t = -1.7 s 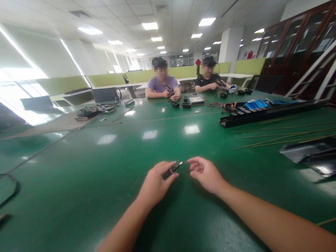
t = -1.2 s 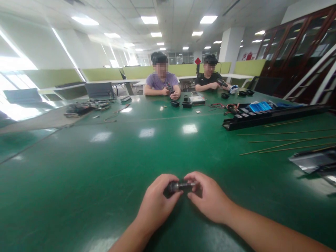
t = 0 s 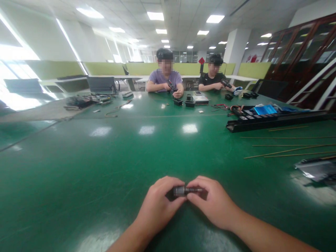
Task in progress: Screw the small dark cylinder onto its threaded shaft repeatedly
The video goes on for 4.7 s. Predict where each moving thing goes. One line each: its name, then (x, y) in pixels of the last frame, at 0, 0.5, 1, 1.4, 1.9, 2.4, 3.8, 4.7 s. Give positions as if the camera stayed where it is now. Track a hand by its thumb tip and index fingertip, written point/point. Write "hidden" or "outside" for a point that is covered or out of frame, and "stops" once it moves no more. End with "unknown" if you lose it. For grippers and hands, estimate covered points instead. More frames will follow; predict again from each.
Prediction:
left hand: (183, 196)/(184, 189) (184, 196)/(185, 188) (184, 196)/(185, 189) (184, 196)/(185, 188) (183, 195)/(184, 188) (183, 194)/(183, 185) (181, 190)/(182, 184) (180, 190)/(181, 182)
right hand: (190, 197)/(187, 194) (191, 195)/(187, 195) (190, 196)/(188, 195) (191, 195)/(189, 195) (191, 195)/(190, 195) (192, 193)/(192, 192) (195, 189)/(195, 190) (196, 188)/(197, 188)

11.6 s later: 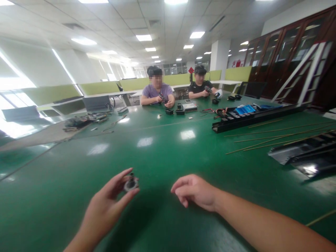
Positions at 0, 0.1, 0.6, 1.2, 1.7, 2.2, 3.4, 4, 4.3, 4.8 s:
small dark metal cylinder with threaded shaft: (131, 183) (155, 171) (171, 184) (172, 185) stops
left hand: (145, 185)/(139, 168) (158, 178)/(153, 166) (172, 189)/(173, 175) (172, 190)/(172, 175) (174, 190)/(174, 183) stops
right hand: (176, 193)/(173, 191) (179, 184)/(178, 179) (181, 191)/(176, 179) (182, 192)/(176, 183) (182, 192)/(176, 184) (181, 190)/(176, 184) (179, 190)/(174, 188) stops

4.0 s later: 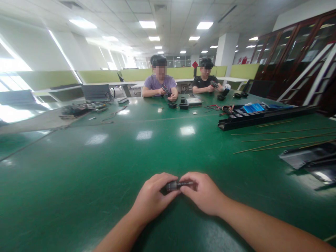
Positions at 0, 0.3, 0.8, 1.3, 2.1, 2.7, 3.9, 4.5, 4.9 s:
small dark metal cylinder with threaded shaft: (176, 185) (176, 185) (175, 185) (175, 184) (174, 183) (174, 183) (171, 180) stops
left hand: (178, 190)/(178, 182) (178, 190)/(178, 183) (177, 189)/(177, 181) (176, 188)/(177, 180) (175, 187)/(176, 179) (175, 187)/(175, 178) (172, 183)/(172, 175) stops
right hand: (183, 188)/(178, 185) (183, 189)/(179, 186) (183, 187)/(179, 185) (183, 187)/(180, 186) (183, 184)/(180, 186) (183, 183)/(182, 186) (185, 178)/(183, 181) (186, 176)/(185, 179) (186, 175)/(185, 179)

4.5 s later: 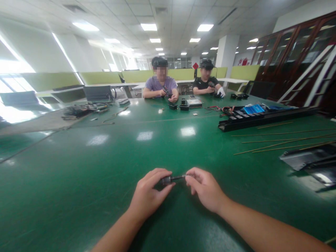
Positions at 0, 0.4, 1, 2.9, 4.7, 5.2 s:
small dark metal cylinder with threaded shaft: (170, 180) (170, 179) (162, 171) hidden hidden hidden
left hand: (172, 183)/(172, 176) (171, 183)/(171, 175) (166, 175)/(162, 169) (163, 213)/(166, 197) unknown
right hand: (186, 177)/(185, 180) (187, 176)/(185, 180) (200, 162)/(195, 172) (181, 187)/(176, 181) stops

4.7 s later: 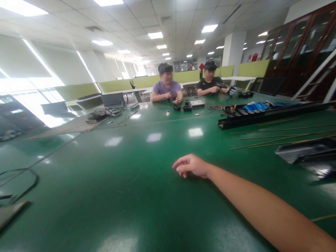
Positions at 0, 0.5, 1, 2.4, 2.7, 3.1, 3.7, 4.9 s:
right hand: (176, 172)/(173, 169) (176, 172)/(173, 170) (179, 168)/(176, 162) (180, 177)/(175, 171) (179, 177)/(175, 172) (179, 176)/(177, 174) (179, 175)/(178, 175) (180, 175)/(180, 173)

